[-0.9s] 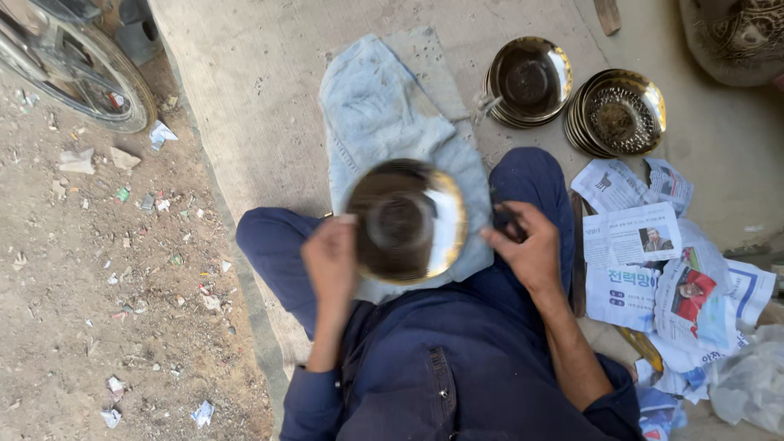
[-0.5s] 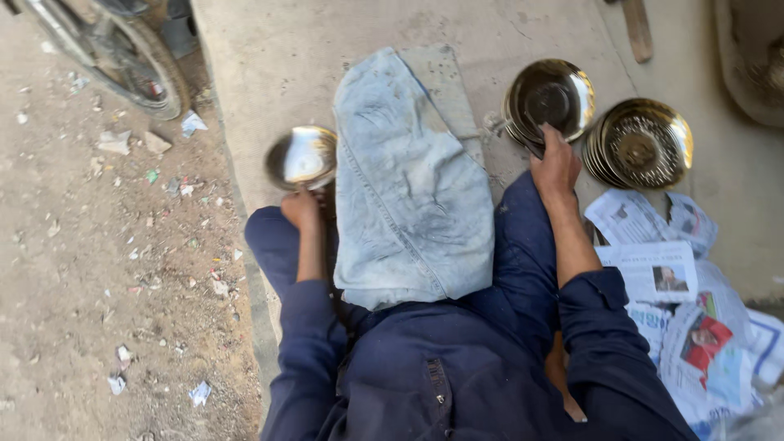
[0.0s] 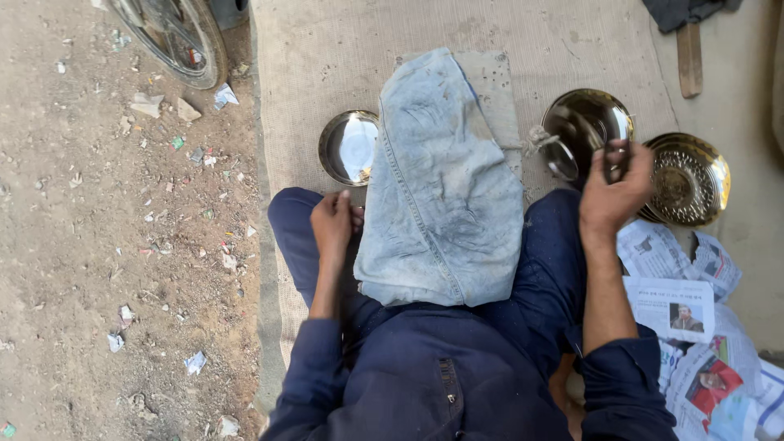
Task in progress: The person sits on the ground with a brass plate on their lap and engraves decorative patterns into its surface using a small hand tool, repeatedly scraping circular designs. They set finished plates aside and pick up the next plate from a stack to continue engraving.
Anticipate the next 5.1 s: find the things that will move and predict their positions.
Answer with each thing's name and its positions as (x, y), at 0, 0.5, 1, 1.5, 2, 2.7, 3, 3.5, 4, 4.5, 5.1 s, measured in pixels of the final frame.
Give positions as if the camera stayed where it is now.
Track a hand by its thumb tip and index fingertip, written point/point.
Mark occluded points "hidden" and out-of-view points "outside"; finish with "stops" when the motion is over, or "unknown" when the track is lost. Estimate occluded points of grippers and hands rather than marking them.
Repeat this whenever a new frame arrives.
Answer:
shiny dark brass plate: (587, 134) (450, 230) (464, 234) (459, 233) (457, 232) (443, 231) (434, 226) (451, 238) (442, 227) (445, 234) (458, 233)
dark metal engraving compass: (616, 160) (444, 316) (511, 244) (502, 246) (498, 248) (463, 235) (471, 235) (486, 235) (480, 224) (488, 250) (588, 265)
left hand: (346, 188)/(355, 196) (430, 230)/(402, 193) (475, 248)/(435, 179) (477, 249)/(438, 180) (477, 249)/(439, 183) (431, 206)/(433, 199) (433, 206)/(434, 201) (432, 208)/(434, 200) (435, 213)/(436, 205) (435, 213)/(439, 203) (429, 210)/(431, 199)
right hand: (600, 147)/(616, 138) (454, 297)/(446, 278) (510, 260)/(516, 222) (507, 266)/(500, 228) (502, 269)/(496, 231) (502, 282)/(507, 275) (466, 264)/(469, 260) (496, 266)/(478, 228) (509, 244)/(496, 214) (489, 254)/(505, 275) (564, 262)/(561, 242)

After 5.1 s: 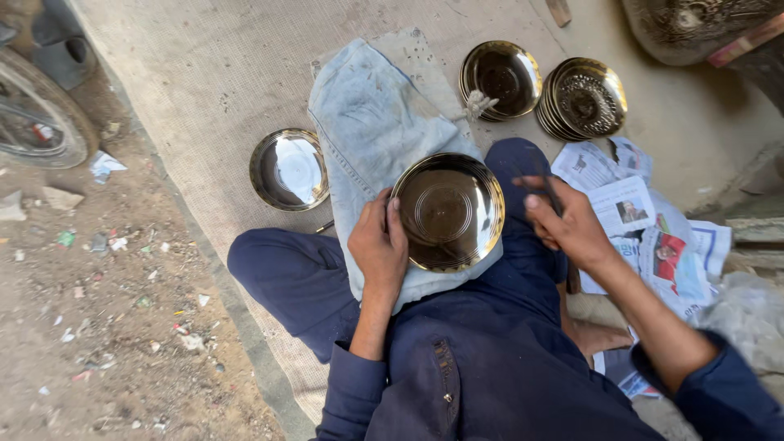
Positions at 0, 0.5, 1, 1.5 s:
shiny dark brass plate: (445, 212) (435, 215) (427, 207) (275, 169)
dark metal engraving compass: (550, 196) (519, 212) (516, 210) (499, 104)
left hand: (394, 203)/(390, 191) (394, 198)/(382, 208) (382, 223)/(385, 219) (274, 166)/(283, 192)
right hand: (531, 201)/(518, 186) (504, 216)/(518, 207) (502, 215)/(513, 206) (489, 109)/(500, 87)

